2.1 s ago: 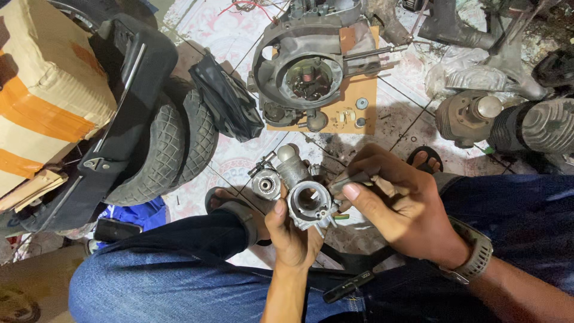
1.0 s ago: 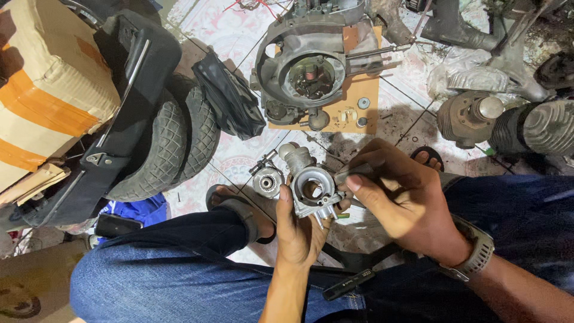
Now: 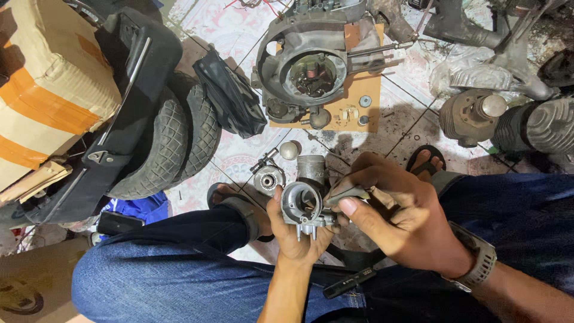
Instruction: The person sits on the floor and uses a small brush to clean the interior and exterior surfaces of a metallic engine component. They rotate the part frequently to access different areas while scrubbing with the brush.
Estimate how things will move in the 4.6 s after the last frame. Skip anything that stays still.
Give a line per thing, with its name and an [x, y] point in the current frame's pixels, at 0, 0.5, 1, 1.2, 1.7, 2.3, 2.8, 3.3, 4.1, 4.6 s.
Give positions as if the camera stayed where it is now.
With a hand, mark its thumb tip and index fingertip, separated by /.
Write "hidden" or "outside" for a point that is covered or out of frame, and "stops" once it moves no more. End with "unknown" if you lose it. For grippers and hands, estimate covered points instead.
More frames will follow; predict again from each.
silver metal carburetor body: [306, 197] [306, 198] [318, 194] [325, 196] [326, 185] [303, 197] [312, 189] [312, 194] [308, 194] [306, 190]
small dark gray scrubbing tool: [347, 195] [347, 195] [340, 198] [345, 185] [361, 166] [341, 190] [358, 190] [350, 191] [361, 191] [358, 173]
left hand: [277, 196]/[328, 195] [279, 194]/[325, 197] [292, 190]/[329, 181] [296, 197]/[317, 169] [309, 217]/[303, 165] [264, 191]/[294, 179] [276, 191]/[299, 171] [273, 194]/[293, 170] [256, 191]/[295, 163] [260, 197]/[291, 161]
right hand: [347, 204]/[342, 199] [344, 206]/[344, 201] [336, 210]/[327, 198] [340, 194]/[343, 191] [352, 179]/[354, 171] [335, 198]/[327, 196] [346, 192]/[331, 180] [346, 196]/[332, 183] [345, 218]/[327, 195] [357, 179]/[350, 170]

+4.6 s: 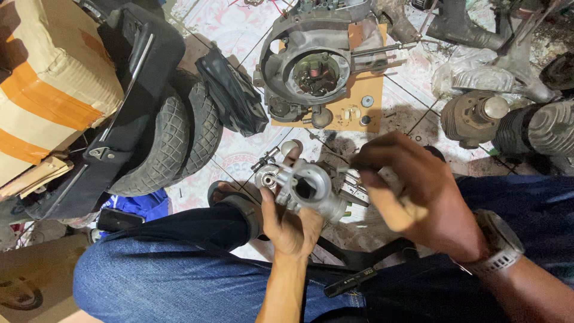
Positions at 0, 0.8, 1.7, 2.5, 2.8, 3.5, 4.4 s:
silver metal carburetor body: [309, 188] [355, 192] [363, 208] [363, 217] [368, 217] [364, 200] [363, 187]
small dark gray scrubbing tool: [363, 172] [387, 124] [380, 136] [358, 150] [357, 150] [373, 130] [362, 137]
left hand: [264, 195]/[294, 159] [334, 214]/[333, 172] [354, 206]/[349, 191] [356, 215]/[358, 199] [350, 216]/[361, 196] [335, 210]/[348, 191] [342, 200]/[343, 217]
right hand: [362, 178]/[355, 169] [399, 130]/[393, 129] [373, 147]/[377, 142] [354, 163]/[364, 161] [356, 164]/[361, 156] [377, 138]/[376, 133] [375, 131]/[368, 147]

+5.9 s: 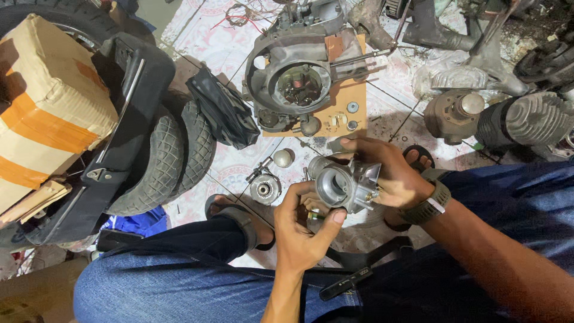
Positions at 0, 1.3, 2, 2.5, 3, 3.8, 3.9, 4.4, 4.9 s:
silver metal carburetor body: [343, 184] [332, 192] [305, 188] [300, 195] [283, 210] [268, 217] [267, 216] [273, 216] [273, 218]
small dark gray scrubbing tool: [343, 144] [334, 152] [336, 146] [333, 154] [322, 177] [303, 217] [297, 221] [309, 224] [309, 225]
left hand: [343, 215]/[324, 196] [344, 216]/[315, 178] [268, 201]/[281, 171] [260, 200]/[275, 170] [236, 201]/[270, 176] [231, 203]/[259, 191] [230, 201]/[258, 189] [239, 202]/[264, 189] [238, 204]/[263, 191]
right hand: [347, 188]/[339, 152] [336, 170]/[332, 162] [333, 146]/[330, 152] [333, 163]/[323, 159] [316, 200]/[310, 184] [298, 226]/[298, 222] [302, 222]/[297, 225] [331, 214]/[306, 228] [325, 213]/[306, 226]

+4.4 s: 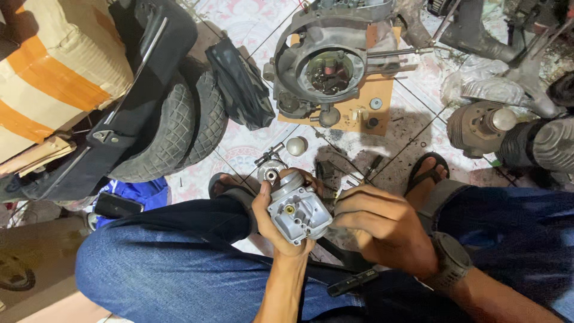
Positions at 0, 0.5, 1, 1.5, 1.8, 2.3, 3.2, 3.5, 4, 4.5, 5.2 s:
silver metal carburetor body: [299, 212] [298, 213] [300, 211] [299, 215] [310, 213] [312, 210] [316, 212] [320, 212] [323, 213] stops
small dark gray scrubbing tool: [339, 226] [339, 228] [336, 244] [360, 207] [368, 203] [382, 197] [358, 193] [362, 191] [368, 192] [371, 191] [373, 187]
left hand: [264, 192]/[292, 181] [262, 194]/[291, 184] [263, 195]/[288, 181] [265, 194]/[299, 188] [273, 195]/[303, 183] [275, 192]/[306, 181] [284, 195]/[313, 189] [292, 196]/[316, 191] [296, 198]/[319, 189] [295, 199]/[318, 188] [302, 199]/[325, 192]
right hand: [364, 219]/[336, 230] [357, 217]/[334, 228] [353, 251]/[329, 247] [374, 217]/[360, 213] [365, 214]/[366, 201] [373, 202]/[372, 196] [350, 220]/[360, 222] [349, 218]/[365, 226] [359, 221]/[376, 224] [363, 222]/[381, 227] [360, 209]/[379, 219]

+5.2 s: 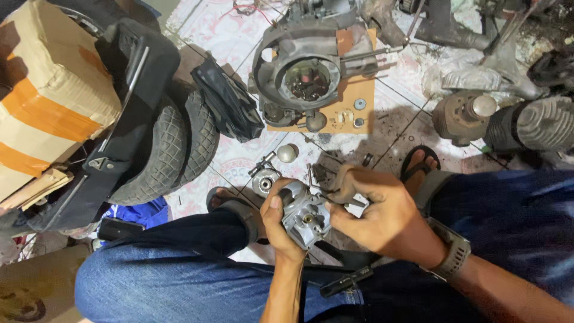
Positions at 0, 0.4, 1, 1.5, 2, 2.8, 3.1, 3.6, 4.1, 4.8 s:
silver metal carburetor body: [305, 217] [306, 221] [296, 214] [295, 213] [292, 212] [282, 214] [279, 220] [282, 220] [277, 223] [272, 228]
small dark gray scrubbing tool: [339, 187] [346, 172] [348, 209] [345, 214] [355, 230] [314, 223] [314, 230] [320, 229] [310, 240] [323, 221]
left hand: [278, 205]/[302, 195] [278, 208]/[305, 200] [264, 198]/[289, 190] [262, 197]/[283, 191] [258, 199]/[278, 191] [249, 201]/[273, 191] [245, 207]/[266, 197] [246, 210]/[267, 194] [240, 216]/[266, 197] [214, 251]/[261, 205]
right hand: [329, 209]/[347, 216] [344, 184]/[357, 186] [348, 234]/[320, 221] [347, 255]/[328, 238] [341, 225]/[312, 215] [317, 226]/[313, 232] [324, 219]/[310, 235] [342, 224]/[318, 232] [327, 257]/[309, 240] [316, 235]/[309, 223]

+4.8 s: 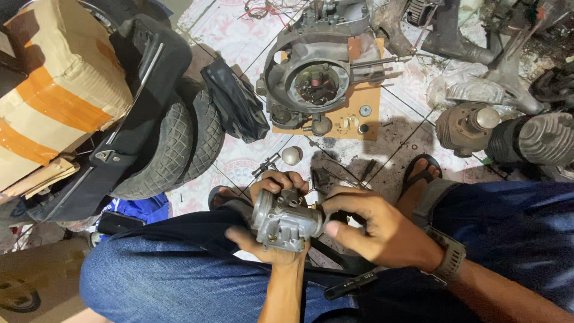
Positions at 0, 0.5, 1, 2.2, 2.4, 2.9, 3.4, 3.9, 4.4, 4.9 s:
silver metal carburetor body: [287, 221] [308, 195] [308, 195] [310, 204] [310, 201] [309, 194] [303, 184] [306, 183] [304, 186] [305, 190]
small dark gray scrubbing tool: [335, 217] [357, 194] [361, 175] [346, 195] [346, 194] [356, 192] [352, 192] [357, 187] [352, 184] [352, 185]
left hand: [229, 240]/[276, 198] [261, 212]/[298, 161] [298, 213]/[293, 180] [301, 218]/[300, 188] [300, 217]/[298, 188] [300, 205]/[297, 185] [296, 196]/[289, 179] [302, 198]/[285, 171] [303, 196]/[290, 178] [303, 199]/[288, 170]
right hand: [329, 230]/[321, 219] [337, 220]/[345, 190] [367, 184]/[357, 176] [366, 195]/[349, 209] [366, 202]/[342, 203] [361, 197]/[341, 192] [341, 199]/[348, 193] [350, 193]/[355, 177] [341, 193]/[358, 189] [345, 197]/[353, 198]

